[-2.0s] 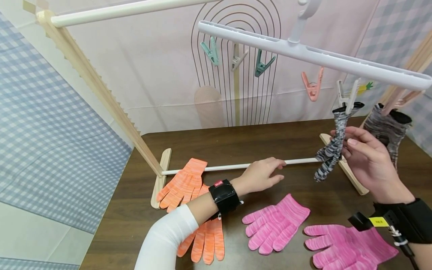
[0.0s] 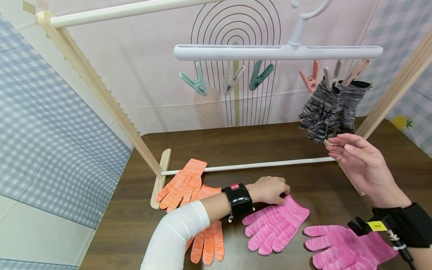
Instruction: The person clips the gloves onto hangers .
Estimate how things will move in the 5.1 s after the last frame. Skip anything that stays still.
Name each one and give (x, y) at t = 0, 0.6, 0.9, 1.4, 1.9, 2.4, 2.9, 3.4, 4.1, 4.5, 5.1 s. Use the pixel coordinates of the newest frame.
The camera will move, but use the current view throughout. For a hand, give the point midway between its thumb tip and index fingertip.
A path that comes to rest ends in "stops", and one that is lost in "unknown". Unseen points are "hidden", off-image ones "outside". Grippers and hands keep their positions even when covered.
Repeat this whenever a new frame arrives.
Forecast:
pink knit glove: (276, 224) (276, 224) (276, 224) (276, 225) (274, 226) (269, 229) (267, 226) (267, 219) (269, 212) (274, 202) (278, 193)
left hand: (287, 200) (291, 201) (290, 201) (290, 201) (286, 201) (275, 202) (272, 198) (274, 193) (278, 187) (282, 178) (285, 170)
right hand: (343, 142) (341, 141) (336, 136) (326, 121) (321, 110) (323, 103) (324, 97) (325, 93) (327, 90) (328, 88) (325, 86)

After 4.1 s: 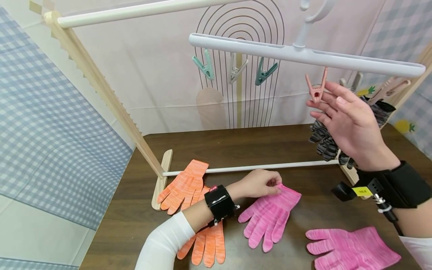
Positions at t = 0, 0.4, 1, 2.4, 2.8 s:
pink knit glove: (271, 214) (276, 204) (281, 195) (292, 179) (292, 175)
left hand: (280, 190) (284, 181) (287, 172) (292, 157) (292, 152)
right hand: (331, 93) (332, 91) (330, 89) (327, 85) (326, 83)

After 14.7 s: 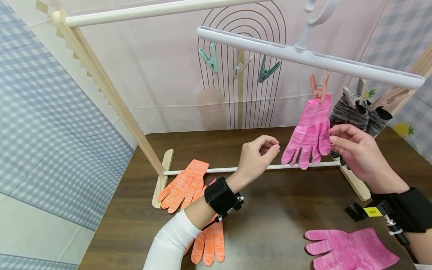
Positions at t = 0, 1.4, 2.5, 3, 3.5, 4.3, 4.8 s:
left hand: (279, 146) (272, 139) stops
right hand: (333, 135) (342, 158) (343, 180) (346, 192) (348, 199) (357, 210) (360, 218)

